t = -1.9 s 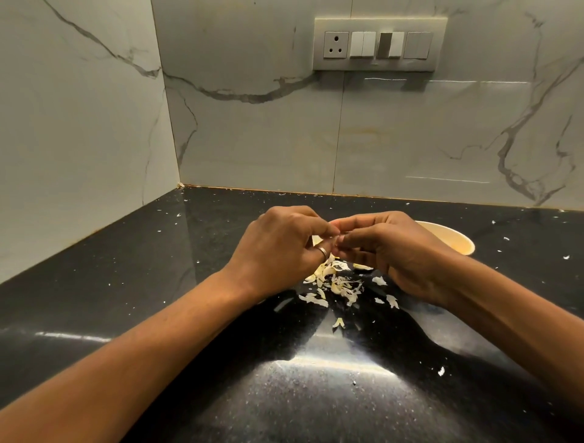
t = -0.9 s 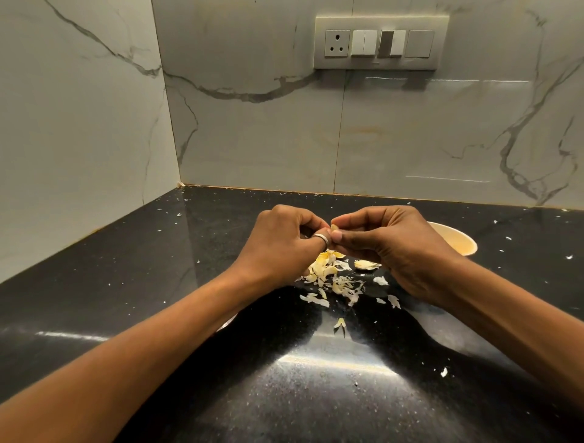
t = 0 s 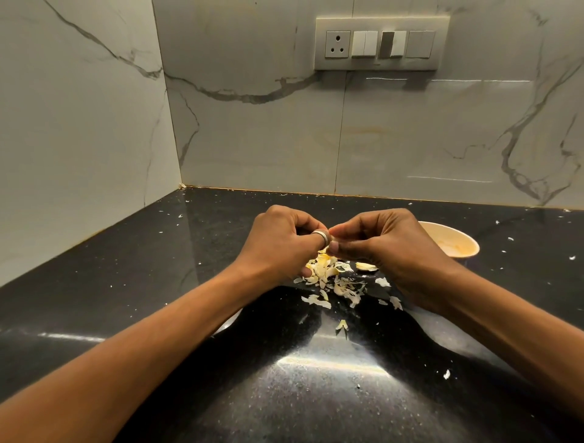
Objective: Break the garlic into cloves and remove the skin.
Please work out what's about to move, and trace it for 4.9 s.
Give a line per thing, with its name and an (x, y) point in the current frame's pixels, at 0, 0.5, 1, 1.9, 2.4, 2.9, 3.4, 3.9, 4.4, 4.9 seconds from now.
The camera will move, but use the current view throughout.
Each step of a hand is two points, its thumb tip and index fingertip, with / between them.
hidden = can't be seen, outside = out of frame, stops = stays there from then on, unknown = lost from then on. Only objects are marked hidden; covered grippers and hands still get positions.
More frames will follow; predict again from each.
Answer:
small pale garlic clove: (329, 237) (330, 234) (337, 224) (335, 230) (333, 234) (333, 229) (340, 224) (333, 231) (331, 234) (335, 228)
left hand: (323, 233)/(326, 238) (325, 231)/(327, 233) (336, 233)/(333, 228) (327, 233)/(331, 233) (325, 236)/(332, 242) (326, 229)/(333, 239) (316, 221)/(324, 236) (336, 227)/(331, 227) (330, 228)/(328, 232) (321, 227)/(321, 230)
right hand: (334, 249)/(329, 237) (337, 244)/(330, 235) (347, 231)/(339, 221) (339, 242)/(337, 226) (338, 245)/(335, 229) (340, 242)/(336, 230) (346, 233)/(340, 224) (338, 239)/(334, 232) (334, 242)/(331, 235) (343, 236)/(334, 225)

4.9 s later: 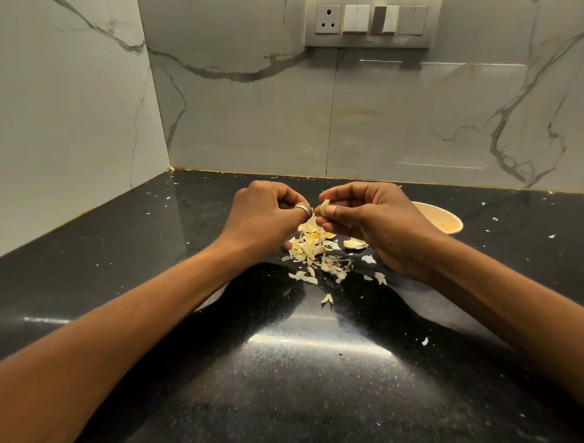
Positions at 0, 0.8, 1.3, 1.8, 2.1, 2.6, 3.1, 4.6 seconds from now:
small pale garlic clove: (323, 207) (321, 211) (319, 213) (324, 203) (327, 206) (334, 199) (326, 204) (349, 185)
left hand: (309, 206)/(309, 210) (316, 206)/(316, 206) (318, 210)/(313, 214) (312, 208)/(312, 217) (312, 209)/(312, 216) (321, 212)/(306, 216) (319, 206)/(318, 207) (318, 217)/(300, 219)
right hand: (331, 215)/(322, 204) (329, 219)/(321, 211) (326, 221)/(319, 211) (332, 211)/(320, 192) (331, 210)/(319, 199) (338, 204)/(330, 194) (330, 209)/(327, 202) (356, 188)/(350, 185)

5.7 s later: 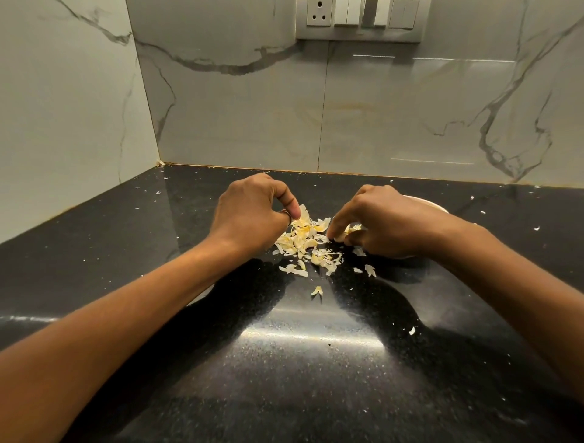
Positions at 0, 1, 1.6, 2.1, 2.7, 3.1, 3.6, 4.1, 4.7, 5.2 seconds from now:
slender garlic clove with papery skin: (349, 232) (323, 211) (315, 210) (314, 207) (320, 210) (322, 211) (317, 215) (314, 211) (309, 211) (312, 203)
left hand: (286, 215)/(299, 214) (320, 213)/(320, 212) (313, 211)/(313, 213) (314, 212)/(315, 214) (316, 212)/(325, 216) (311, 211)/(321, 211) (303, 219)/(306, 223) (307, 208)/(310, 211) (299, 207)/(308, 215) (291, 199)/(296, 214)
right hand: (346, 236)/(322, 231) (319, 219)/(321, 208) (322, 224)/(317, 213) (320, 222)/(318, 211) (328, 223)/(324, 214) (332, 223)/(325, 210) (320, 223)/(318, 217) (318, 219)/(316, 216) (309, 221)/(309, 214) (316, 213)/(314, 204)

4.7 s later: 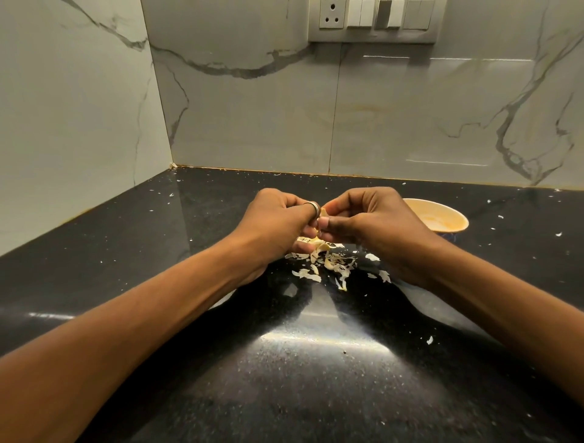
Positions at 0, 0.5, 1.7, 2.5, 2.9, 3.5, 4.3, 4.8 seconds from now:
slender garlic clove with papery skin: (323, 216) (326, 207) (328, 203) (337, 197) (329, 201) (329, 205) stops
left hand: (312, 211)/(321, 220) (304, 203)/(309, 218) (316, 206)/(318, 217) (330, 204)/(314, 228) (322, 201)/(322, 198) (326, 203)/(325, 201) (324, 207)/(323, 212) (324, 207)/(321, 217)
right hand: (322, 226)/(322, 218) (329, 218)/(327, 208) (333, 207)/(330, 202) (341, 199)/(334, 193) (340, 204)/(327, 203) (332, 211)/(325, 210) stops

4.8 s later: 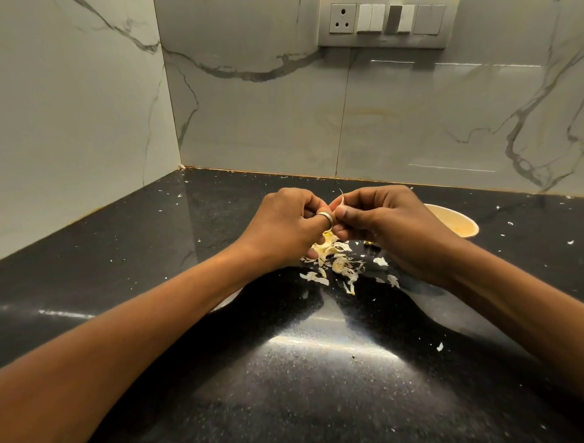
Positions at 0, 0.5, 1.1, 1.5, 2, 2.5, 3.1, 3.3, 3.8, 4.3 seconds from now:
left hand: (333, 210)/(329, 220) (338, 211)/(330, 221) (321, 207)/(335, 188) (328, 209)/(329, 209) (329, 212)/(322, 213) (328, 210)/(325, 212) (318, 205)/(320, 211) (324, 205)/(326, 210) (330, 206)/(329, 211) (313, 199)/(317, 204)

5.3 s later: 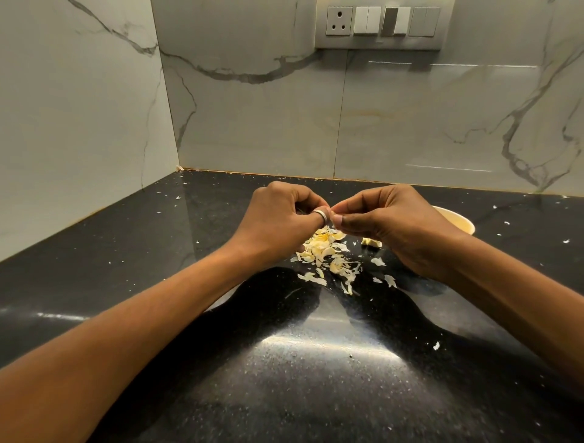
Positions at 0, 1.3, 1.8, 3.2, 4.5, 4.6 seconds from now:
slender garlic clove with papery skin: (330, 214) (331, 211) (333, 214) (328, 212) (339, 200) (337, 201)
left hand: (329, 207)/(329, 210) (325, 205)/(327, 212) (332, 213)/(329, 213) (328, 212)/(329, 217) (310, 202)/(305, 221) (307, 194)/(303, 219)
right hand: (338, 223)/(331, 216) (341, 219)/(332, 207) (339, 221)/(330, 214) (334, 219)/(323, 209) (343, 199)/(338, 198) (342, 197)/(336, 199)

